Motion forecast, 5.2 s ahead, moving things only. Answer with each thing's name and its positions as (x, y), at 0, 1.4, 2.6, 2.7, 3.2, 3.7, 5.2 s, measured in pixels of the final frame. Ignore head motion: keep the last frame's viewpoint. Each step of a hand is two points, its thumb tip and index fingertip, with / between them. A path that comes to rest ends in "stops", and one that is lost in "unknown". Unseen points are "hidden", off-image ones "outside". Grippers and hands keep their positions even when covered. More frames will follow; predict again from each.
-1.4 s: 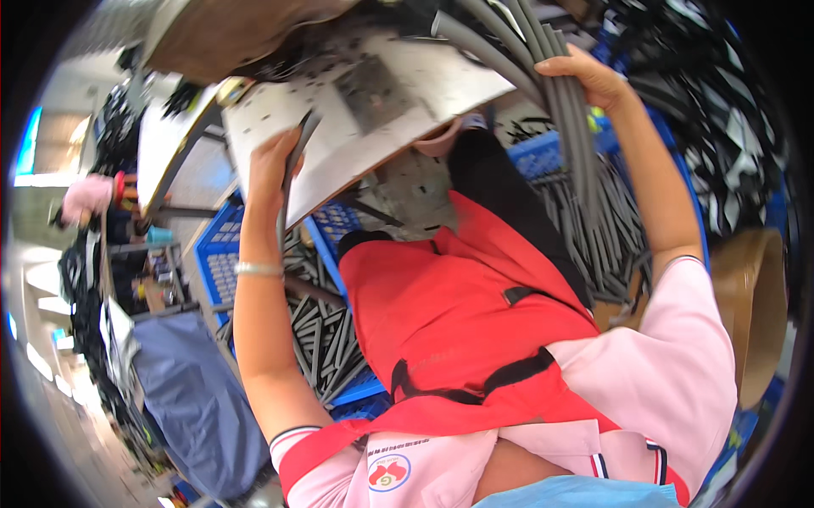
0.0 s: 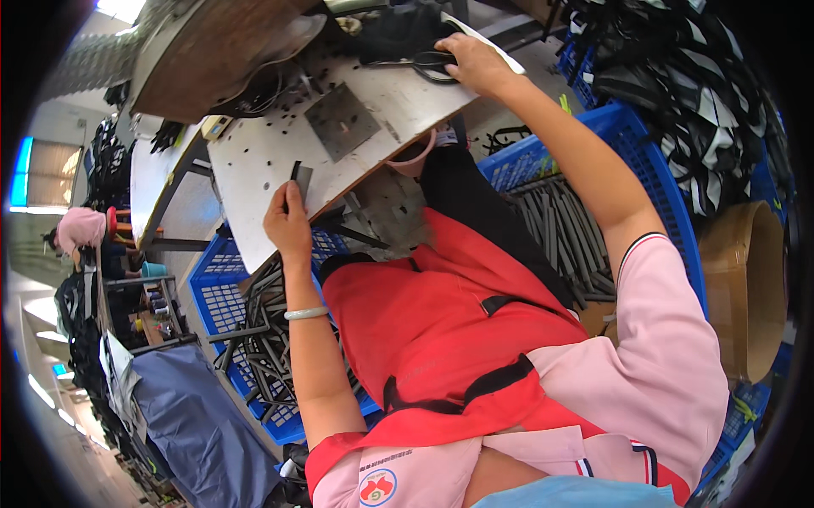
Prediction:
black-handled scissors: (427, 63) (391, 123) (409, 66) stops
chain of linked gray and black strips: (300, 182) (342, 207) (354, 172) (407, 195) (384, 239) (371, 198) (294, 161)
left hand: (293, 184)/(296, 183) (331, 208)/(333, 204) (352, 158)/(357, 158) (392, 174)/(397, 169) (373, 237)/(378, 245) (355, 206)/(354, 200) (298, 139)/(299, 139)
right hand: (451, 61)/(444, 50) (426, 135)/(427, 115) (384, 210)/(375, 187) (372, 226)/(372, 210) (487, 210)/(508, 212) (427, 179)/(415, 156) (397, 136)/(380, 120)

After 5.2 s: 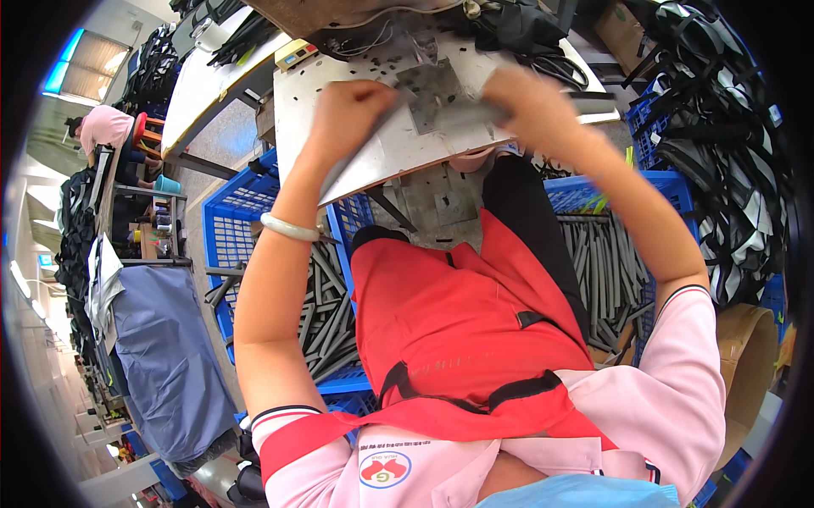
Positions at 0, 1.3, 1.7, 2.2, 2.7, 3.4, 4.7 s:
chain of linked gray and black strips: (379, 117) (441, 111) (433, 90) (378, 83) (437, 165) (429, 101) (397, 107)
bundle of gray strips: (534, 108) (533, 89) (526, 74) (521, 40) (489, 191) (564, 76) (572, 57)
left hand: (393, 97)/(391, 97) (436, 107)/(433, 109) (427, 85)/(424, 87) (394, 66)/(401, 70) (460, 135)/(456, 147) (418, 93)/(414, 99) (385, 95)/(384, 96)
right hand: (493, 132)/(482, 110) (514, 104)/(510, 80) (500, 86)/(489, 49) (508, 59)/(504, 30) (445, 202)/(440, 194) (545, 99)/(541, 51) (561, 81)/(558, 44)

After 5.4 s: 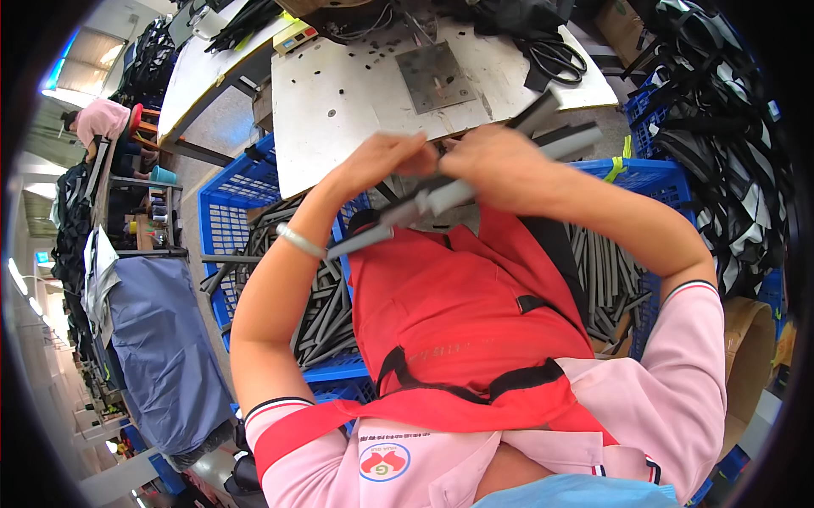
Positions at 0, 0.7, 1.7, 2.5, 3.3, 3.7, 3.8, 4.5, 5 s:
black-handled scissors: (549, 57) (549, 57) (549, 57) (549, 57) (555, 52) (492, 190) (490, 187) (528, 54) (542, 56)
chain of linked gray and black strips: (394, 218) (438, 74) (364, 123) (351, 119) (382, 136) (431, 150) (430, 157) (417, 58) (488, 191)
bundle of gray strips: (502, 171) (562, 56) (595, 167) (575, 257) hidden hidden hidden hidden hidden
left hand: (426, 146)/(425, 166) (422, 74)/(420, 78) (362, 110)/(363, 114) (353, 114)/(350, 117) (377, 126)/(384, 125) (426, 146)/(430, 138) (430, 148)/(434, 140) (413, 48)/(411, 45) (503, 149)/(497, 146)
right hand: (471, 182)/(462, 165) (543, 82)/(537, 36) (591, 155)/(584, 141) (562, 246)/(572, 236) (577, 76)/(576, 61) (489, 216)/(495, 186) (484, 214)/(493, 186) (538, 60)/(543, 48) (429, 247)/(417, 239)

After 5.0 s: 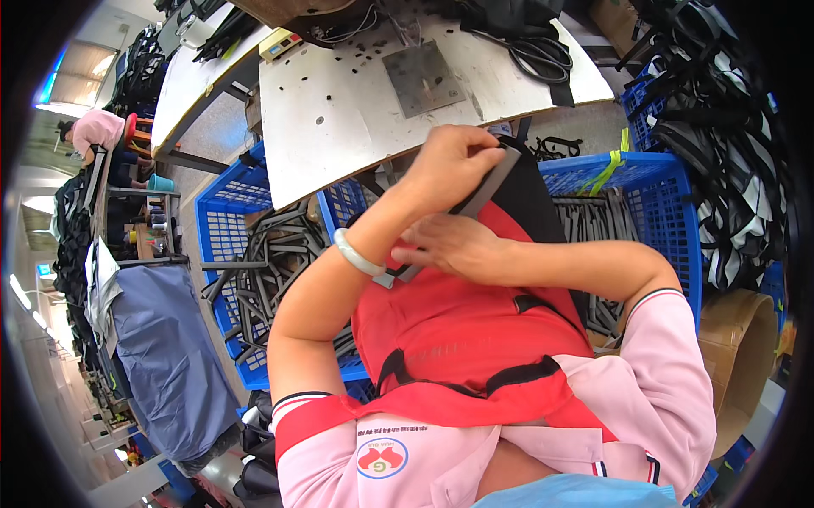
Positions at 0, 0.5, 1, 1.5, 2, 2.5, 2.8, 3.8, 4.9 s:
chain of linked gray and black strips: (481, 193) (433, 192) (429, 87) (418, 58) (462, 136) (424, 88) (427, 69) (384, 223) (377, 61)
bundle of gray strips: hidden hidden hidden hidden (454, 180) (529, 67) (529, 53) (500, 147) (513, 17)
left hand: (493, 150)/(488, 147) (425, 193)/(431, 201) (418, 84)/(418, 87) (409, 51)/(412, 57) (474, 96)/(464, 97) (407, 89)/(405, 91) (415, 68)/(414, 73) (436, 134)/(436, 144) (378, 43)/(387, 48)
right hand: (424, 252)/(411, 244) (499, 182)/(484, 156) (495, 78)/(492, 58) (478, 50)/(462, 24) (415, 216)/(411, 211) (509, 81)/(502, 51) (510, 66)/(502, 36) (470, 159)/(461, 143) (508, 37)/outside

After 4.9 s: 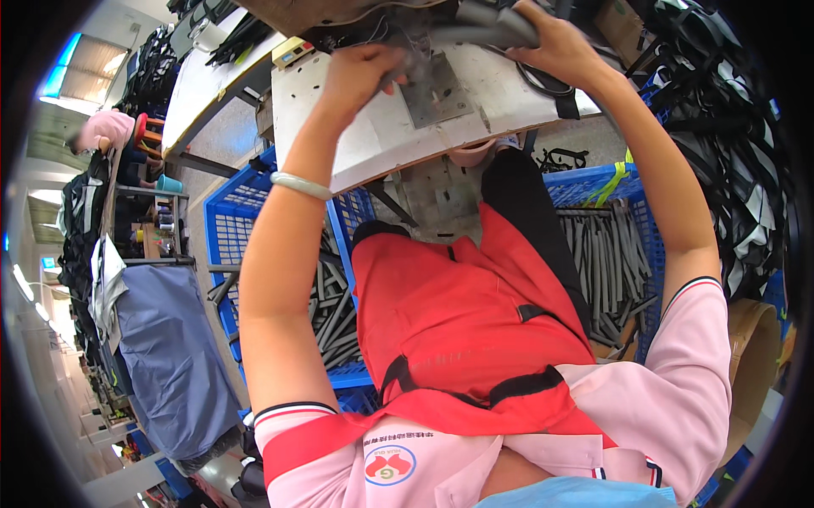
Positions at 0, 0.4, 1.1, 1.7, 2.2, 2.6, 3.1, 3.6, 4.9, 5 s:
chain of linked gray and black strips: (392, 71) (474, 155) (428, 109) (426, 77) (399, 129) (387, 240) (442, 104) (438, 74) (402, 234) (429, 203)
bundle of gray strips: (524, 30) (476, 205) (556, 82) (553, 52) (500, 157) (489, 179) (549, 79) (545, 57) (484, 229) (520, 201)
left hand: (393, 53)/(401, 59) (483, 121)/(476, 127) (413, 110)/(410, 112) (407, 73)/(407, 78) (415, 101)/(413, 103) (432, 167)/(434, 178) (427, 104)/(426, 106) (424, 74)/(425, 76) (445, 165)/(445, 178) (422, 183)/(424, 202)
right hand: (519, 51)/(522, 7) (421, 225)/(413, 219) (541, 110)/(537, 56) (535, 75)/(527, 29) (505, 160)/(489, 141) (482, 189)/(472, 165) (541, 104)/(532, 75) (534, 76)/(534, 57) (492, 226)/(474, 215) (526, 205)/(505, 189)

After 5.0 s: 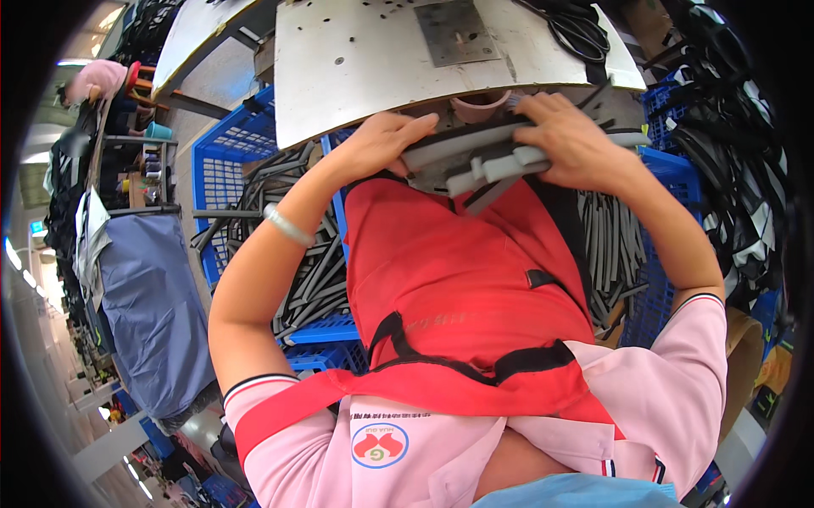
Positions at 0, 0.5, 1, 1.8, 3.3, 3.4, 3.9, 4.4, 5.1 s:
chain of linked gray and black strips: (439, 147) (474, 51) (471, 13) hidden hidden hidden hidden hidden hidden
bundle of gray strips: (537, 157) (606, 97) (612, 59) (616, 53) (578, 246) hidden hidden hidden hidden
short black strap offcut: hidden (440, 36) (437, 1) hidden (363, 70) (375, 67) stops
left hand: (434, 124)/(432, 146) (442, 33)/(442, 63) outside/(429, 22) outside/(388, 8) (337, 94)/(335, 88) (344, 107)/(341, 96) (305, 261)/(305, 255) (342, 256)/(350, 253) (360, 270)/(360, 269)
right hand: (543, 162)/(522, 142) (619, 123)/(593, 71) (623, 97)/(593, 56) (623, 88)/(602, 55) (573, 248)/(584, 237) (566, 239)/(575, 227) (550, 155)/(546, 150) (558, 209)/(558, 200) (568, 234)/(578, 218)

